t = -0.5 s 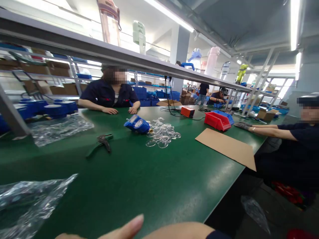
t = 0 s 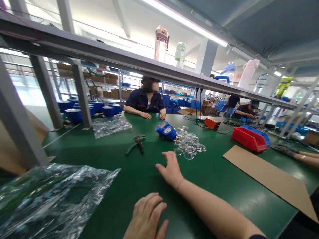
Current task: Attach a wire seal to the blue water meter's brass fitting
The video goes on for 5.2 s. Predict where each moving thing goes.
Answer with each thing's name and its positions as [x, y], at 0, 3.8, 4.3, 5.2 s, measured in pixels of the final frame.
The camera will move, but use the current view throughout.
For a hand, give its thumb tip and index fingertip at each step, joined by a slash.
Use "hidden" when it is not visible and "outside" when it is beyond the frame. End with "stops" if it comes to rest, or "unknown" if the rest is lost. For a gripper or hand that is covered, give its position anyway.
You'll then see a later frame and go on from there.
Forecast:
blue water meter: [167, 131] [183, 178] [162, 184] [169, 174]
left hand: [161, 223]/[168, 209] [150, 168]/[161, 161] [146, 205]/[140, 182] [27, 208]/[27, 201]
right hand: [158, 166]/[162, 154] [181, 164]/[177, 158] [167, 180]/[166, 165] [180, 223]/[172, 210]

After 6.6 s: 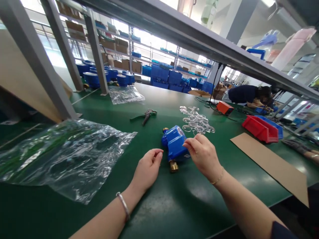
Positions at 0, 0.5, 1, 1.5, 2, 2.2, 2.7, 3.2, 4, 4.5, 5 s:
green wire seal with pale blue lock: [175, 151] [176, 152] [176, 152] [176, 152] [175, 152] [173, 155] [185, 163] [187, 159] [181, 165] stops
left hand: [163, 154]/[163, 152] [166, 156]/[167, 154] [166, 156]/[168, 155] [167, 156]/[169, 154] [168, 155]/[169, 152] [171, 157]/[172, 160] [149, 146]/[151, 148] [174, 172]/[178, 158] [172, 165]/[169, 163] [172, 168]/[172, 165] [173, 168]/[173, 166]
right hand: [185, 144]/[185, 144] [185, 144]/[184, 145] [185, 144]/[185, 145] [185, 145]/[184, 146] [181, 147]/[181, 148] [179, 152]/[176, 149] [185, 168]/[187, 164] [191, 159]/[190, 151] [184, 166]/[186, 160] stops

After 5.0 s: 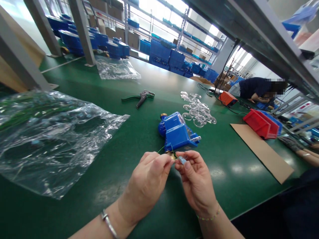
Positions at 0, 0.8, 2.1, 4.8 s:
green wire seal with pale blue lock: [181, 160] [180, 161] [179, 161] [171, 153]
left hand: [170, 164]/[171, 162] [171, 162]/[174, 165] [169, 160]/[170, 164] [169, 154]/[166, 159]
right hand: [185, 162]/[187, 155] [184, 165]/[183, 156] [182, 165]/[185, 154] [171, 154]/[165, 168]

